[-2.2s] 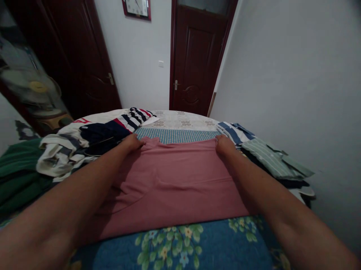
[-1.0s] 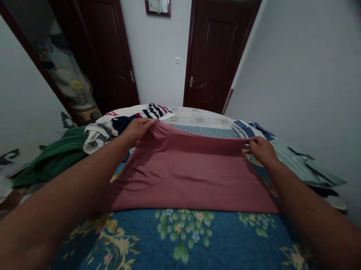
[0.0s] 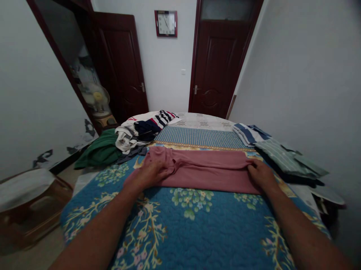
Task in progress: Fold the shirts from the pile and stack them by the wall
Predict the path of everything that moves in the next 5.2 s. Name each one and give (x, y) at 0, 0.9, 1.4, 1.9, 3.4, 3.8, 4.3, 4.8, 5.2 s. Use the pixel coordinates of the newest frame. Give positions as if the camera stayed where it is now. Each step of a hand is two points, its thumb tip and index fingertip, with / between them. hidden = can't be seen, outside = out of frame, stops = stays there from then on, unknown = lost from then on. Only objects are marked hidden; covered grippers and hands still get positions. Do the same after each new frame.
pink shirt: (200, 170) (198, 170) (193, 170) (189, 172) (192, 169) (193, 169) (193, 169) (195, 169) (196, 169)
right hand: (250, 165)/(246, 161) (255, 166)/(252, 165) (253, 154)/(251, 157) (244, 149)/(244, 153) (241, 165)/(239, 165) (246, 167)/(243, 165) (248, 168)/(244, 169) (248, 167)/(246, 168) (215, 171)/(210, 167)

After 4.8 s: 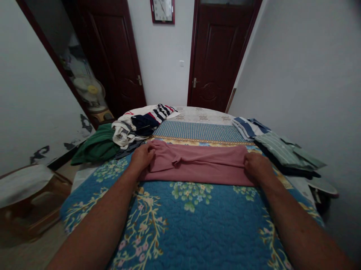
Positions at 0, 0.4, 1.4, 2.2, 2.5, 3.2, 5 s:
right hand: (247, 160)/(245, 162) (214, 165)/(209, 161) (198, 165)/(195, 161) (190, 164)/(188, 165) (188, 166)/(187, 167) (215, 161)/(212, 159) (249, 143)/(250, 144)

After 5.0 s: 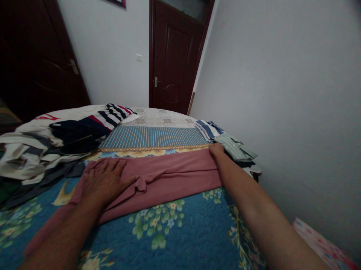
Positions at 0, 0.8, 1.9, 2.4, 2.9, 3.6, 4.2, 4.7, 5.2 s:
pink shirt: (155, 180) (153, 179) (154, 180) (155, 180) (157, 181) (162, 179) (164, 179) (160, 180) (165, 179)
left hand: (135, 176)/(127, 163) (134, 175)/(126, 161) (138, 176)/(128, 163) (148, 178)/(146, 167) (151, 184)/(143, 166) (141, 190)/(120, 174) (122, 173)/(118, 162) (124, 173)/(115, 162) (118, 175)/(119, 161)
right hand: (212, 146)/(212, 146) (156, 169)/(160, 157) (204, 155)/(203, 147) (151, 186)/(154, 169) (170, 183)/(176, 166) (208, 167)/(213, 160) (208, 167)/(212, 162) (203, 163)/(202, 155) (113, 177)/(113, 166)

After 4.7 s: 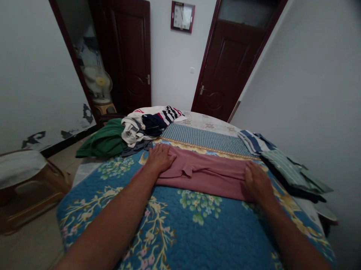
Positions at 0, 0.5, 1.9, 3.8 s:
right hand: (246, 170)/(244, 162) (170, 155)/(169, 149) (242, 165)/(244, 163) (247, 165)/(251, 166)

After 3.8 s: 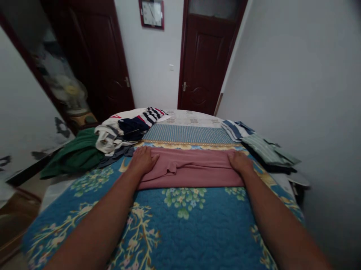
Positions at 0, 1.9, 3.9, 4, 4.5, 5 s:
pink shirt: (186, 168) (183, 167) (169, 167) stops
left hand: (159, 155)/(152, 150) (160, 165)/(161, 161) (160, 166)/(162, 163) (160, 166)/(162, 163) (195, 192)/(200, 178) (193, 191)/(200, 182)
right hand: (230, 154)/(235, 155) (239, 157)/(237, 159) (191, 161)/(189, 165) (201, 157)/(197, 157) (198, 165)/(198, 157) (200, 153)/(206, 149)

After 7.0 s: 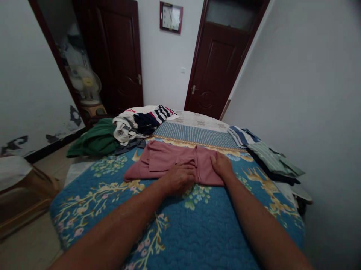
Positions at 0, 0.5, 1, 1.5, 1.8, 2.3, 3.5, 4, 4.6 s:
pink shirt: (176, 161) (180, 164) (177, 163) (163, 163) (167, 162) (166, 160) (167, 160) (164, 162) (163, 163)
left hand: (193, 184)/(195, 186) (168, 155)/(167, 158) (169, 156)/(171, 155) unknown
right hand: (212, 156)/(214, 154) (216, 165)/(216, 167) (203, 151)/(201, 149) (177, 158)/(172, 160) (200, 154)/(196, 152) (195, 150)/(192, 150) (197, 147)/(195, 147) (178, 156)/(175, 153) (172, 145)/(172, 145)

